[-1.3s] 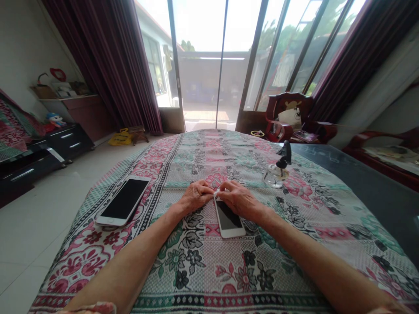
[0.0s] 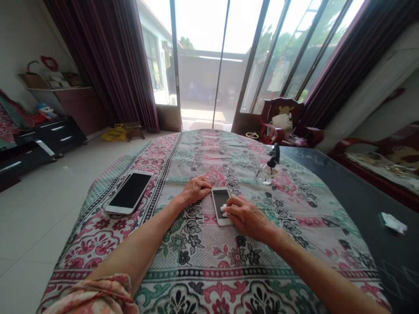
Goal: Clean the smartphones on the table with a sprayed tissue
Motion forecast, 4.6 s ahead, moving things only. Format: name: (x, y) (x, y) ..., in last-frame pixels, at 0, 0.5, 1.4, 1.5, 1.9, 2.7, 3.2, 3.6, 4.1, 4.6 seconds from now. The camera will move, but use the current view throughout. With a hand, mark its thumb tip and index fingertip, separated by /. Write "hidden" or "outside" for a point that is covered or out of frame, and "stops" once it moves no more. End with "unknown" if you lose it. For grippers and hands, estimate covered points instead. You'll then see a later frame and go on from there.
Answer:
small white smartphone: (222, 205) (222, 205) (225, 204) (225, 202) (226, 197) (234, 181) (241, 177) stops
white tissue: (225, 210) (229, 244) stops
left hand: (210, 190)/(214, 190) (210, 190)/(214, 190) (214, 223)/(220, 186) (216, 220)/(221, 185) (219, 217)/(220, 183) (227, 197)/(227, 169) (235, 191)/(234, 168) (237, 191)/(233, 166) (236, 187)/(232, 166) (216, 188)/(214, 174)
right hand: (229, 213)/(222, 215) (239, 233)/(229, 224) (239, 222)/(233, 210) (240, 219)/(234, 208) (240, 212)/(235, 206) (246, 197)/(243, 193) (252, 190)/(249, 187) (252, 191)/(249, 187) (250, 191)/(247, 187) (245, 196)/(242, 193)

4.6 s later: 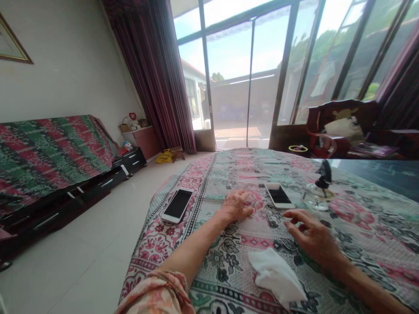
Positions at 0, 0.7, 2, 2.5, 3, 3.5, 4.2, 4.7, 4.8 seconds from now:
large white smartphone: (177, 204) (182, 202) (250, 218) (249, 221) (251, 225) (251, 225) (249, 220) (254, 223) (254, 224)
white tissue: (277, 275) (277, 275) (277, 275) (274, 270) (272, 238) (260, 225) (265, 218) (259, 213) (258, 213)
left hand: (253, 210)/(250, 195) (185, 216)/(177, 203) (254, 238)/(246, 211) (246, 213)/(242, 203) (260, 222)/(261, 204) (259, 221)/(258, 204) (244, 212)/(243, 203) (253, 233)/(243, 219) (260, 250)/(244, 228)

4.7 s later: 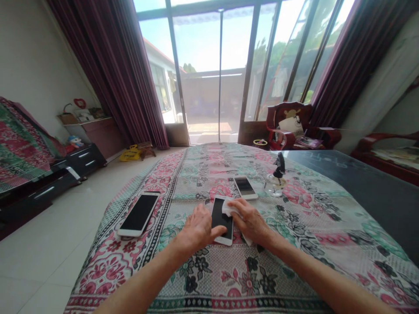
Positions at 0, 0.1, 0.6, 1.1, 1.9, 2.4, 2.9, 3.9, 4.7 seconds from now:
white tissue: (228, 208) (227, 207) (226, 208) (221, 214) (219, 223) (215, 206) (216, 208) (216, 204) (218, 210)
left hand: (221, 229)/(212, 216) (228, 245)/(214, 224) (216, 245)/(209, 231) (220, 247)/(209, 231) (214, 247)/(209, 233) (214, 245)/(208, 233) (214, 246)/(206, 232) (212, 242)/(211, 226) (212, 236)/(211, 223)
right hand: (234, 213)/(227, 207) (232, 211)/(226, 205) (228, 210)/(223, 210) (223, 214)/(218, 218) (222, 226)/(215, 228) (217, 207)/(214, 212) (218, 210)/(215, 215) (218, 203)/(215, 207) (221, 211)/(217, 215)

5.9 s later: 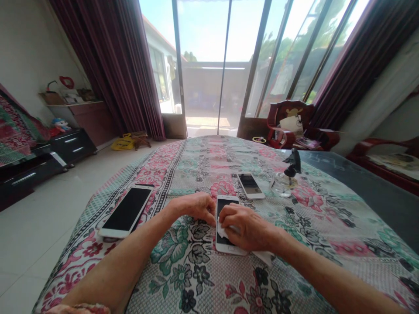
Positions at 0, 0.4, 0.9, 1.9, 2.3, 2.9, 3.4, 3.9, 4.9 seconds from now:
white tissue: (222, 229) (221, 199) (224, 217) (222, 202) (220, 224) (221, 205) (220, 210) (221, 207) (221, 230)
left hand: (214, 226)/(211, 222) (215, 226)/(211, 220) (214, 202)/(218, 200) (216, 200)/(219, 204) (216, 201)/(218, 198) stops
right hand: (229, 229)/(224, 236) (225, 199)/(222, 202) (228, 219)/(221, 223) (226, 203)/(221, 205) (224, 226)/(219, 230) (225, 205)/(220, 209) (225, 212)/(220, 216) (224, 208)/(222, 211) (225, 232)/(221, 237)

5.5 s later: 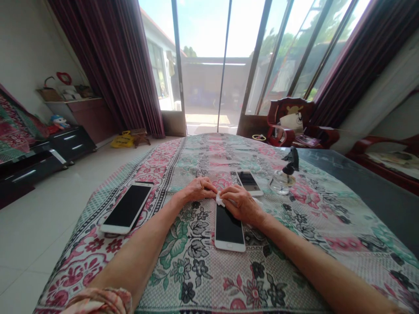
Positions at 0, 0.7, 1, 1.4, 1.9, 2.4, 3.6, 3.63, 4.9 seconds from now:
white tissue: (220, 200) (217, 214) (220, 200) (217, 218) (219, 202) (232, 205) (230, 200) (231, 200) (235, 242)
right hand: (224, 201)/(219, 204) (222, 214)/(218, 217) (223, 200)/(220, 203) (222, 219)/(219, 223) (222, 203)/(218, 206) (237, 204)/(232, 207) (233, 199)/(229, 202) (234, 199)/(229, 203) (242, 245)/(235, 251)

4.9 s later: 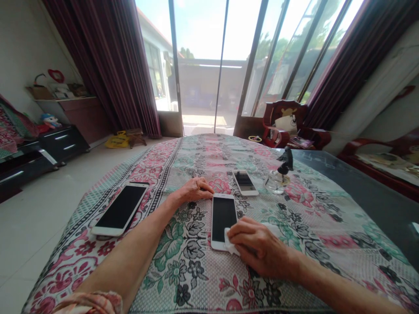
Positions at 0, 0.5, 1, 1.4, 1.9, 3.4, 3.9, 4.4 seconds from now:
white tissue: (231, 241) (224, 200) (223, 229) (218, 210) (217, 213) (213, 223) (209, 242) (225, 246)
right hand: (237, 244)/(231, 250) (228, 201)/(223, 204) (229, 232)/(221, 236) (221, 211)/(216, 215) (221, 214)/(216, 218) (217, 225)/(211, 229) (215, 244)/(208, 250) (231, 250)/(223, 253)

